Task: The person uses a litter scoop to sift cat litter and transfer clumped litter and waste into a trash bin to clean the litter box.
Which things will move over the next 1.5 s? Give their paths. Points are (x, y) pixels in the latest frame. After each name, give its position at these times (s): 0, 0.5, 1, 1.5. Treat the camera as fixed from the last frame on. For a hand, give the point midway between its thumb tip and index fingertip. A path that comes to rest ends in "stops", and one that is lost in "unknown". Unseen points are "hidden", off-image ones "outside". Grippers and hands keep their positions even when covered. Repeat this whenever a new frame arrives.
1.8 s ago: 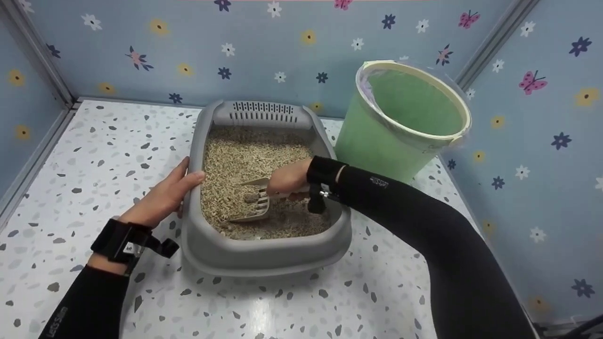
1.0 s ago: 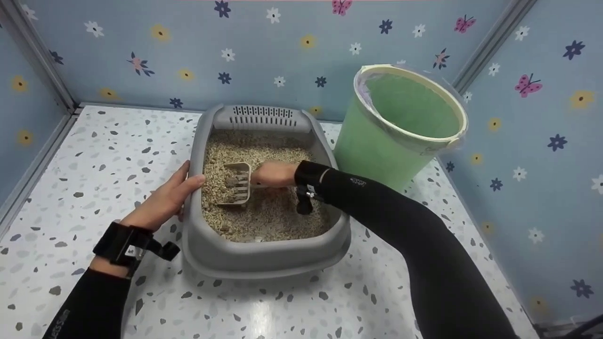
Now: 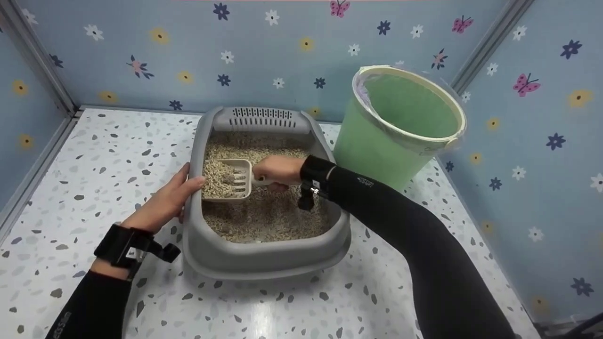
beige slotted litter scoop: (233, 180) (234, 179) (251, 149) (263, 141)
clumps of cat litter: (229, 178) (230, 178) (251, 147) (264, 140)
right hand: (255, 176) (259, 173) (273, 155) (281, 152)

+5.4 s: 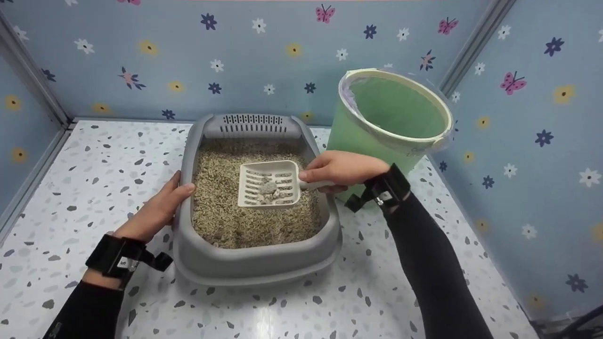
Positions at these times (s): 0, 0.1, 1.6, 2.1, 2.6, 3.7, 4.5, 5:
beige slotted litter scoop: hidden (291, 176) (299, 177) (298, 183) (283, 186) (328, 111) (393, 90) (396, 90)
clumps of cat litter: hidden (285, 180) (293, 180) (293, 187) (278, 190) (322, 114) (385, 96) (383, 100)

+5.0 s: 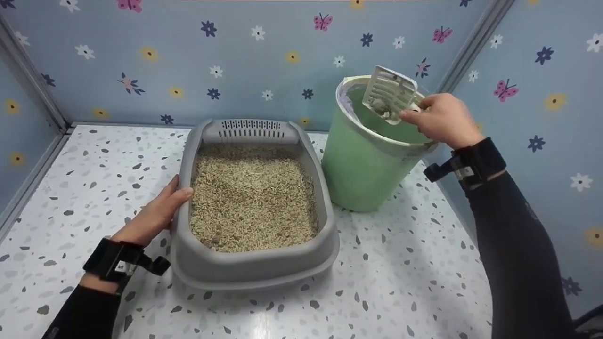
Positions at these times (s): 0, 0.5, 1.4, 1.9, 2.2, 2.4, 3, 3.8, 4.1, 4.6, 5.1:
beige slotted litter scoop: (392, 96) (390, 89) (386, 89) (337, 100) (284, 137) (272, 147) (250, 169) (250, 181) (249, 182) (247, 188) (255, 188)
right hand: (398, 115) (398, 107) (393, 109) (352, 118) (310, 147) (298, 155) (270, 175) (274, 197) (274, 200) (270, 187) (293, 154)

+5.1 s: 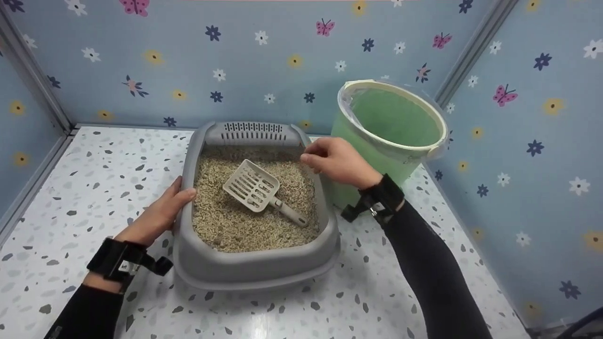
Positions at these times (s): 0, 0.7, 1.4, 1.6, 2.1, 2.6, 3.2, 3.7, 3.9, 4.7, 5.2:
gray plastic litter box: (255, 207) (256, 206) (256, 206) (255, 206) (251, 206) (237, 203) (235, 202) (216, 198) (216, 198) (210, 195) (216, 189)
left hand: (182, 175) (182, 189) (193, 202) (187, 199) (183, 188) (154, 184) (149, 211) (108, 184) (120, 200) (124, 200) (119, 180)
right hand: (295, 156) (320, 194) (319, 195) (318, 194) (315, 196) (306, 202) (302, 193) (295, 196) (301, 188) (311, 192) (310, 205)

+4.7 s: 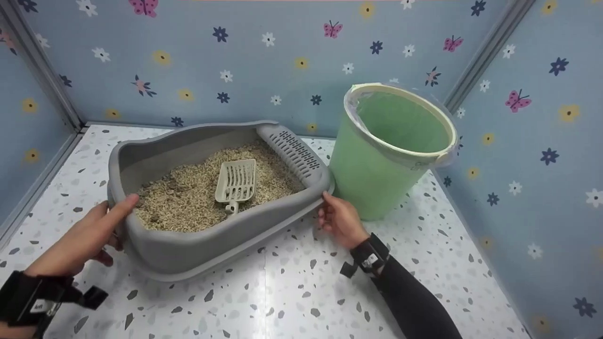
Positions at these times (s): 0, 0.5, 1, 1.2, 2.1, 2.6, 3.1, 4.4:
gray plastic litter box: (213, 196) (219, 189) (219, 188) (220, 186) (224, 175) (225, 176) (230, 177) (239, 176)
left hand: (128, 198) (124, 179) (127, 200) (128, 194) (122, 178) (137, 183) (153, 164) (180, 189)
right hand: (315, 195) (313, 209) (326, 197) (323, 202) (312, 208) (312, 195) (307, 216) (321, 196)

